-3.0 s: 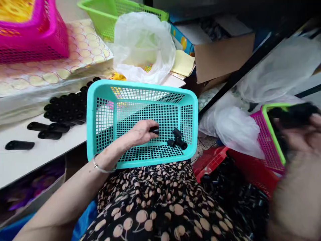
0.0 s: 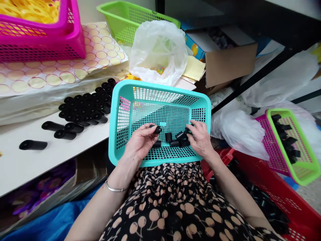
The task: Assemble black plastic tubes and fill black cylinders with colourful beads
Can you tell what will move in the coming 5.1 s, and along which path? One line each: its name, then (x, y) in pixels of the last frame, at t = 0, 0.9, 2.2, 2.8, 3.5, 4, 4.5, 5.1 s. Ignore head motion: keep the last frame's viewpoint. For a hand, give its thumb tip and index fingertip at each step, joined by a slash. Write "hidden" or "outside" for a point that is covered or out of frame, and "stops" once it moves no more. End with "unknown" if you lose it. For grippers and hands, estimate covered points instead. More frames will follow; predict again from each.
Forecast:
black plastic tube: (156, 130) (175, 133) (84, 132) stops
black plastic tube: hidden hidden (174, 142) (180, 131) (216, 124) (215, 125) (214, 127) (204, 129)
left hand: (157, 128)/(155, 125) (168, 135)/(165, 131) (96, 133)/(80, 131) (156, 149)/(162, 146) (184, 144)/(186, 144) (190, 142)/(190, 142) (191, 127)/(191, 128) (197, 140)/(196, 132)
right hand: (189, 134)/(183, 127) (178, 137)/(183, 126) (177, 144)/(175, 143) (181, 134)/(181, 127) (211, 127)/(213, 121) (210, 129)/(211, 124) (208, 132)/(210, 123) (202, 132)/(204, 123)

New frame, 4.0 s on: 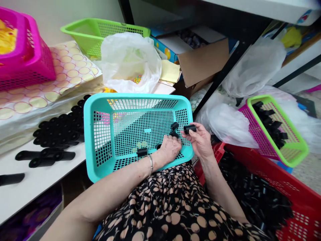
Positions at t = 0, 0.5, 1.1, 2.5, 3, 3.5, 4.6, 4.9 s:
black plastic tube: (190, 129) (187, 131) (179, 134) hidden hidden (20, 184) stops
black plastic tube: hidden hidden hidden (142, 153) (142, 153) (142, 153) (157, 142) (152, 141)
short black cylinder: hidden hidden hidden (173, 136) (172, 140) (172, 141) (167, 146) (167, 144)
left hand: (177, 146)/(178, 145) (172, 132)/(173, 133) (178, 145)/(178, 136) unknown
right hand: (189, 131)/(192, 125) (187, 135)/(189, 126) (181, 137)/(183, 127) (176, 135)/(172, 135) (173, 144)/(169, 140) (170, 146)/(169, 138) (162, 153)/(159, 143) (163, 151)/(163, 140)

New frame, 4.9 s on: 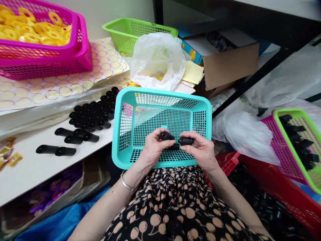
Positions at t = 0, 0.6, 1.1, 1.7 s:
short black cylinder: (186, 141) (183, 141) (180, 142) (172, 148)
left hand: (176, 142)/(171, 135) (177, 144)/(173, 136) (169, 135)/(169, 133) (161, 132)/(162, 130)
right hand: (182, 147)/(183, 137) (180, 147)/(180, 137) (176, 147)/(176, 138) (173, 144)/(181, 123)

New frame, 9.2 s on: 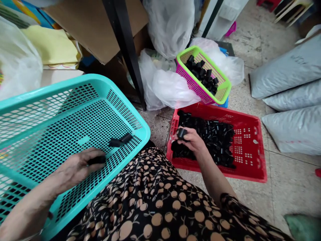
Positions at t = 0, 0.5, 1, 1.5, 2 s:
handful of black cylinders: (181, 133) (110, 142) stops
short black cylinder: (97, 160) (90, 161) (82, 163) stops
right hand: (182, 137)/(177, 133) (160, 126)/(158, 124) (181, 144)/(182, 142) (188, 143)/(188, 143) (177, 145)/(176, 142)

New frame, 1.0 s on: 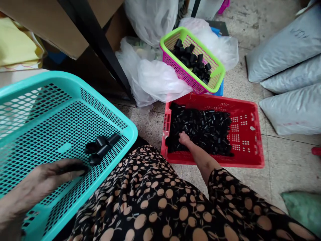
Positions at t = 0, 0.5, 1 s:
right hand: (177, 138)/(178, 136) (184, 137)/(184, 136) (172, 140)/(171, 137)

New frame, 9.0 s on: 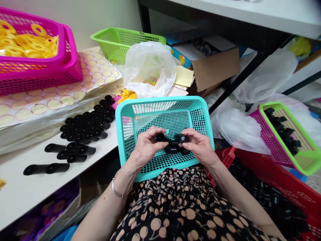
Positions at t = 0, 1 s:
handful of black cylinders: (182, 139) (165, 142)
left hand: (169, 144)/(166, 132) (173, 151)/(167, 128)
right hand: (183, 145)/(183, 135) (163, 160)/(159, 132)

